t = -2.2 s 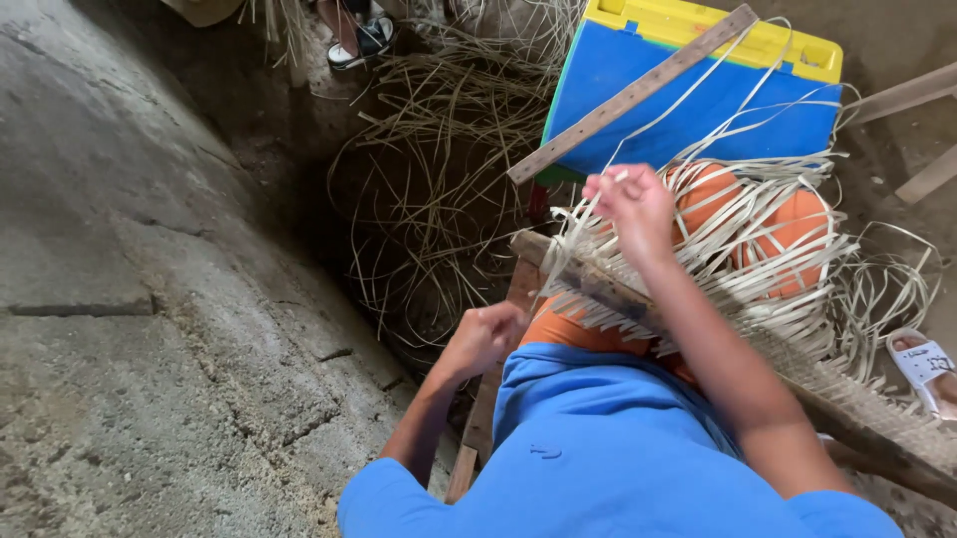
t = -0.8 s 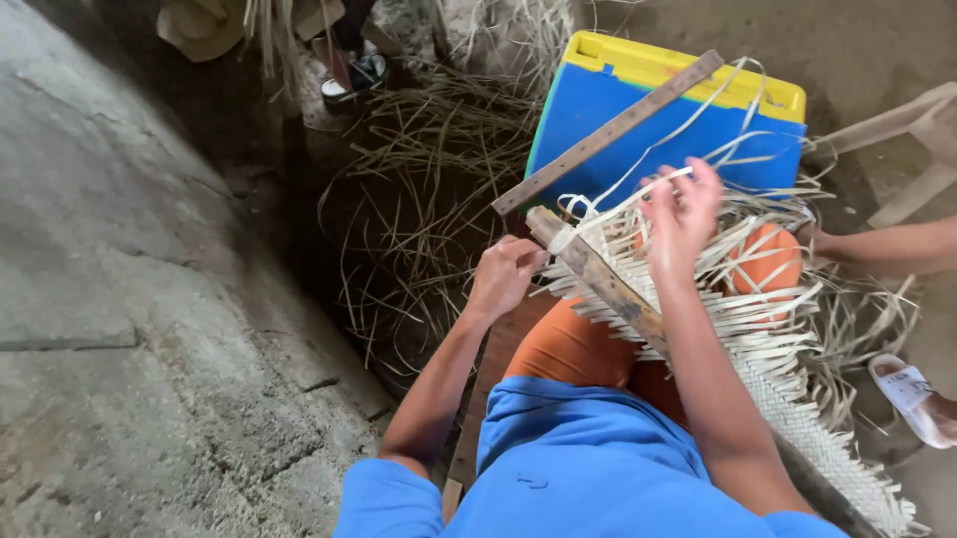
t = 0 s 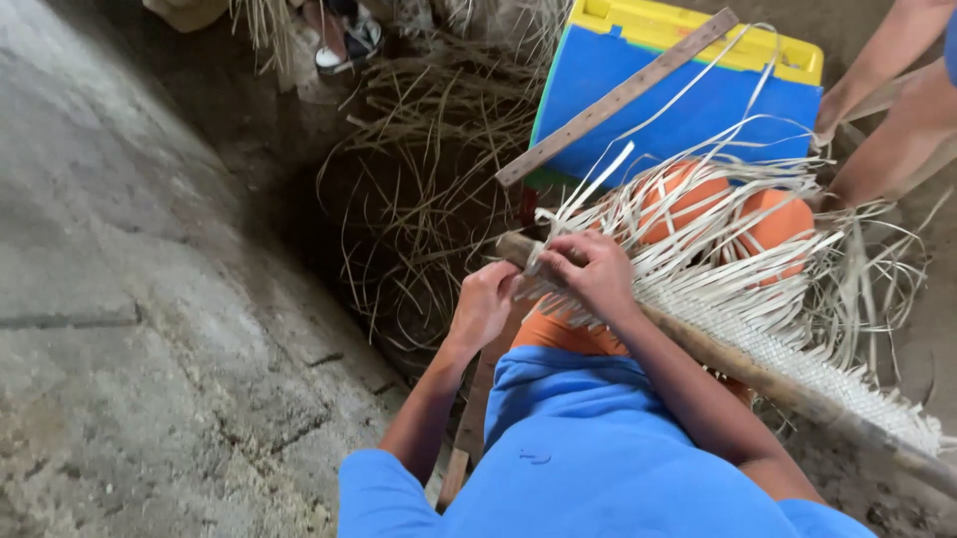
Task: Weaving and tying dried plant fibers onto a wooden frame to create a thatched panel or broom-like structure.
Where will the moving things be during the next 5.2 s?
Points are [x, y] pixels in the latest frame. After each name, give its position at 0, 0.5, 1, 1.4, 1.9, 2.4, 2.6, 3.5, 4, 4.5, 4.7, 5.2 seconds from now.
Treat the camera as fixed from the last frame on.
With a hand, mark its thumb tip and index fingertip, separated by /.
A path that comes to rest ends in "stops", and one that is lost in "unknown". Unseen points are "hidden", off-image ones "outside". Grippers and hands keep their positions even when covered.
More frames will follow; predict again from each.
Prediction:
left hand: [520, 280]/[520, 280] [523, 277]/[527, 275] [525, 272]/[531, 273] [530, 273]/[530, 273] [532, 270]/[528, 273] [535, 272]/[527, 278] [535, 276]/[527, 280] [525, 279]/[524, 281] [522, 279]/[524, 278] [506, 291]/[517, 282] [515, 294]/[523, 286] [512, 300]/[526, 283]
right hand: [541, 259]/[551, 252] [551, 247]/[555, 246] [553, 245]/[558, 245] [548, 246]/[555, 243] [547, 247]/[552, 245] [547, 247]/[555, 247] [548, 249]/[556, 251] [553, 247]/[551, 244] [552, 245]/[554, 243] [557, 246]/[560, 243] [555, 241]/[555, 239] [537, 214]/[538, 215]

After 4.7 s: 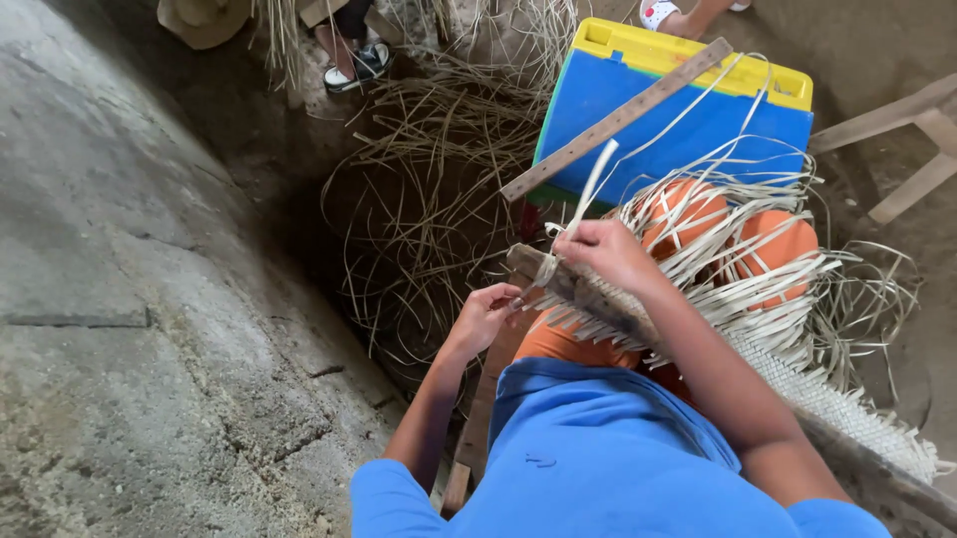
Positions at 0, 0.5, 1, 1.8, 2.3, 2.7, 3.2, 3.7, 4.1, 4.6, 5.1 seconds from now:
left hand: [518, 305]/[526, 296] [515, 310]/[529, 294] [512, 309]/[522, 299] [568, 310]/[571, 311] [538, 282]/[537, 271] [536, 284]/[542, 282] [546, 295]/[546, 285] [517, 306]/[519, 298] [509, 302]/[512, 299] [522, 293]/[519, 281] [533, 274]/[546, 267]
right hand: [559, 251]/[558, 250] [541, 226]/[541, 227] [554, 270]/[535, 253] [556, 266]/[540, 248] [552, 272]/[545, 271] [564, 274]/[565, 263] [557, 291]/[556, 281] [602, 249]/[599, 248] [608, 236]/[605, 238] [593, 257]/[589, 245] [563, 266]/[567, 265]

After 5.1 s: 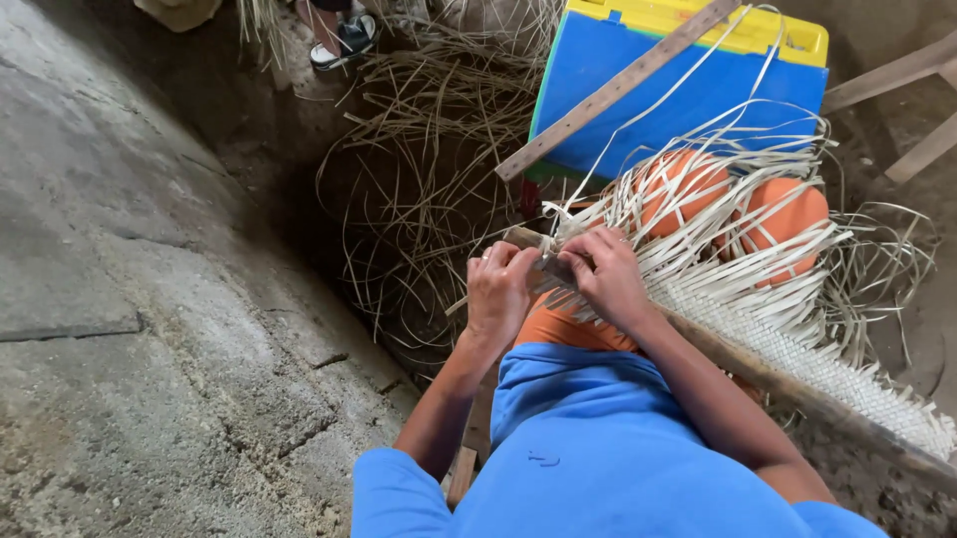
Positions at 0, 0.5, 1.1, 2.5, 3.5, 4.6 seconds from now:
left hand: [528, 264]/[541, 256] [515, 275]/[541, 259] [488, 264]/[505, 249] [474, 246]/[476, 228] [548, 266]/[540, 267] [542, 268]/[544, 257]
right hand: [560, 254]/[564, 253] [559, 252]/[567, 254] [587, 248]/[592, 246] [568, 264]/[556, 264] [543, 269]/[543, 259] [548, 277]/[549, 266]

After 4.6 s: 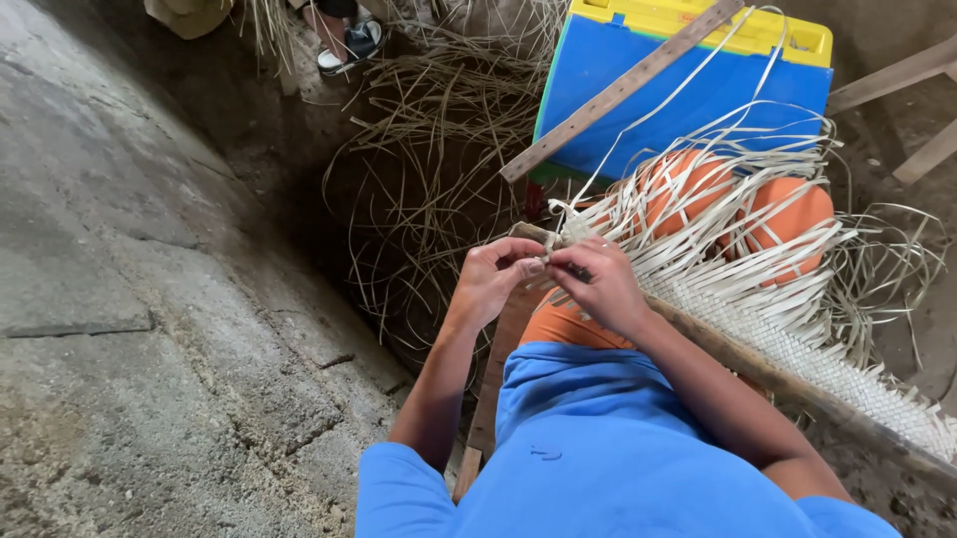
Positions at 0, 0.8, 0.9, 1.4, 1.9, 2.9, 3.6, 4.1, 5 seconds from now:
pale dried fiber tying strip: [547, 256] [558, 248] [557, 249] [553, 248] [554, 244] [550, 246] [562, 243] [618, 248] [618, 248]
left hand: [543, 264]/[544, 253] [497, 245]/[516, 239] [495, 240]/[514, 229] [489, 241]/[510, 224] [525, 243]/[535, 236] [528, 235]/[537, 247] [528, 227]/[532, 223] [568, 180]/[557, 204] [596, 106]/[578, 73]
right hand: [548, 273]/[549, 262] [636, 269]/[641, 268] [633, 270]/[639, 268] [637, 269]/[643, 268] [564, 270]/[567, 248] [560, 261]/[560, 260] [574, 289]/[562, 268] [576, 325]/[574, 314] [589, 328]/[585, 312]

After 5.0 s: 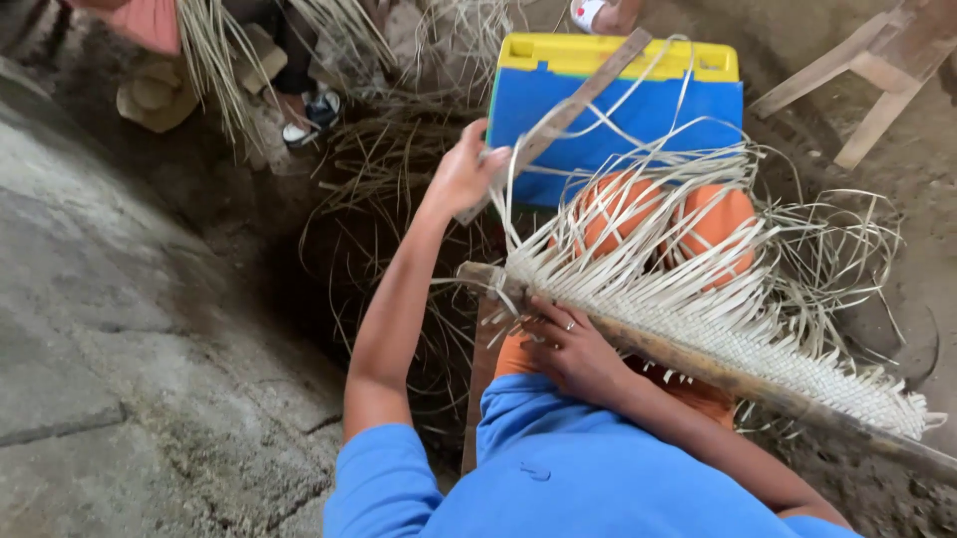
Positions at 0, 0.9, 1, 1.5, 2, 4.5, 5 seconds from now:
woven fiber panel clamped between wooden slats: [665, 320] [684, 344] [685, 354] [697, 361] [773, 329] outside outside
left hand: [504, 153]/[485, 125] [522, 263]/[530, 259] [530, 278]/[538, 271] [536, 307]/[561, 290] [587, 188]/[608, 200] outside/[846, 499] [793, 259]/[791, 256]
right hand: [533, 362]/[527, 348] [793, 420]/[762, 420] [802, 421]/[764, 420] [794, 435]/[781, 429] [916, 427]/[867, 406] unknown

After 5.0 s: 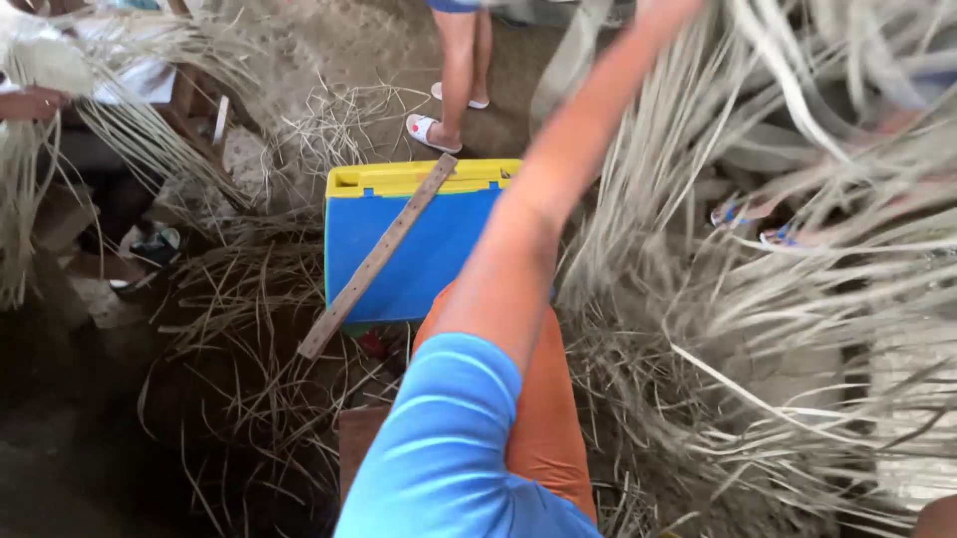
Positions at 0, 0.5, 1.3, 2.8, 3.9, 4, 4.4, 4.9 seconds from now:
woven fiber panel clamped between wooden slats: [860, 254] [764, 278] [610, 317] [536, 341] [521, 352] [522, 355] [518, 354] [509, 351]
left hand: [656, 286]/[655, 283] [549, 344]/[540, 339] [427, 355]/[440, 348] [357, 372]/[358, 352] [568, 415]/[571, 377] [575, 414]/[569, 379] [572, 415]/[568, 380] [571, 400]/[560, 373]

